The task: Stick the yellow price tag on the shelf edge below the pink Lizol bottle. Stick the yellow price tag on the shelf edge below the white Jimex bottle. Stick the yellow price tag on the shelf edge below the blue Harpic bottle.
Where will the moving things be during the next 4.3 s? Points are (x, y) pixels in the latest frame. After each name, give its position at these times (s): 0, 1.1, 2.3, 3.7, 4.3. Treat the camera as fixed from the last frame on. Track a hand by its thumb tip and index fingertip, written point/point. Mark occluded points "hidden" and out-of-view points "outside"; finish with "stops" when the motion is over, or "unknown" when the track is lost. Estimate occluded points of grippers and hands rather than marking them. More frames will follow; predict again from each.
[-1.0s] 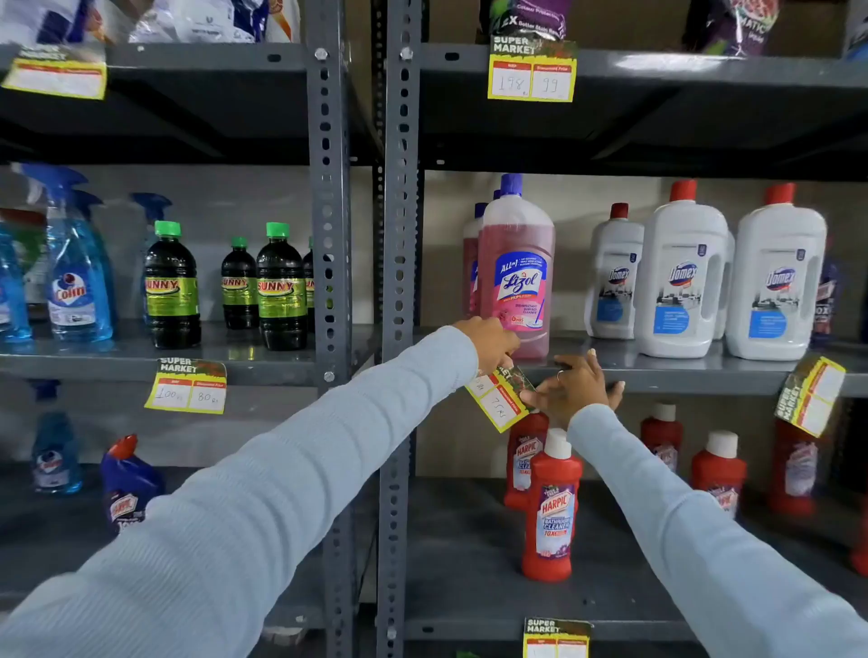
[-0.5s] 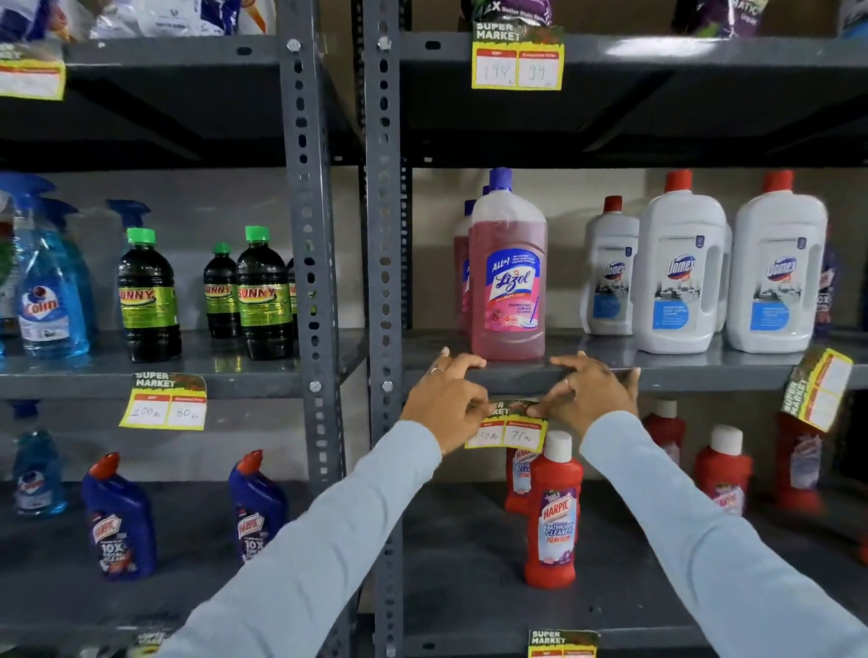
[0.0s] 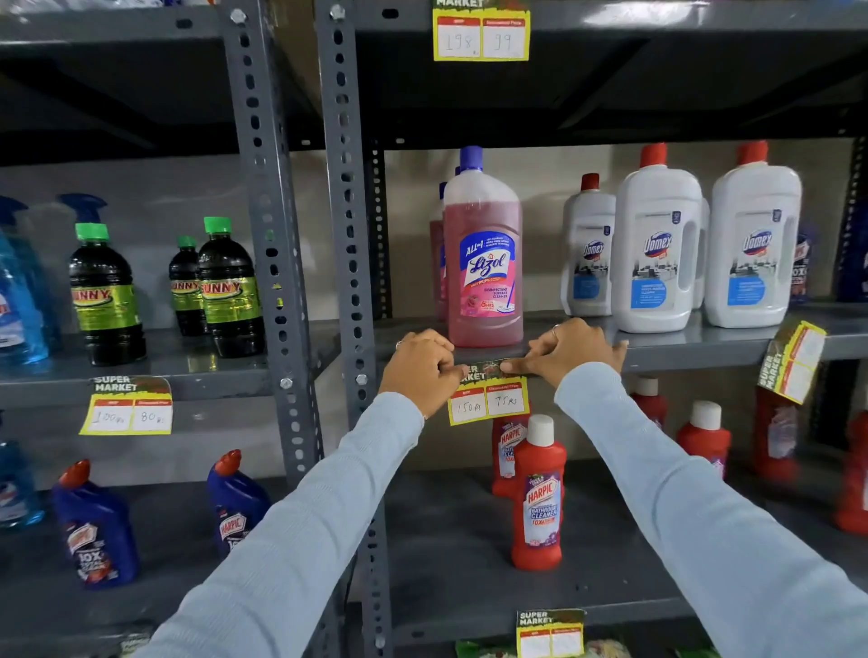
yellow price tag: (792, 360) (821, 367) (848, 367) (860, 365) (860, 365)
left hand: (463, 368)/(451, 388) (762, 367)/(724, 380) (788, 343)/(739, 360) outside outside
right hand: (503, 356)/(534, 369) (774, 331)/(759, 330) (791, 342)/(789, 334) outside outside

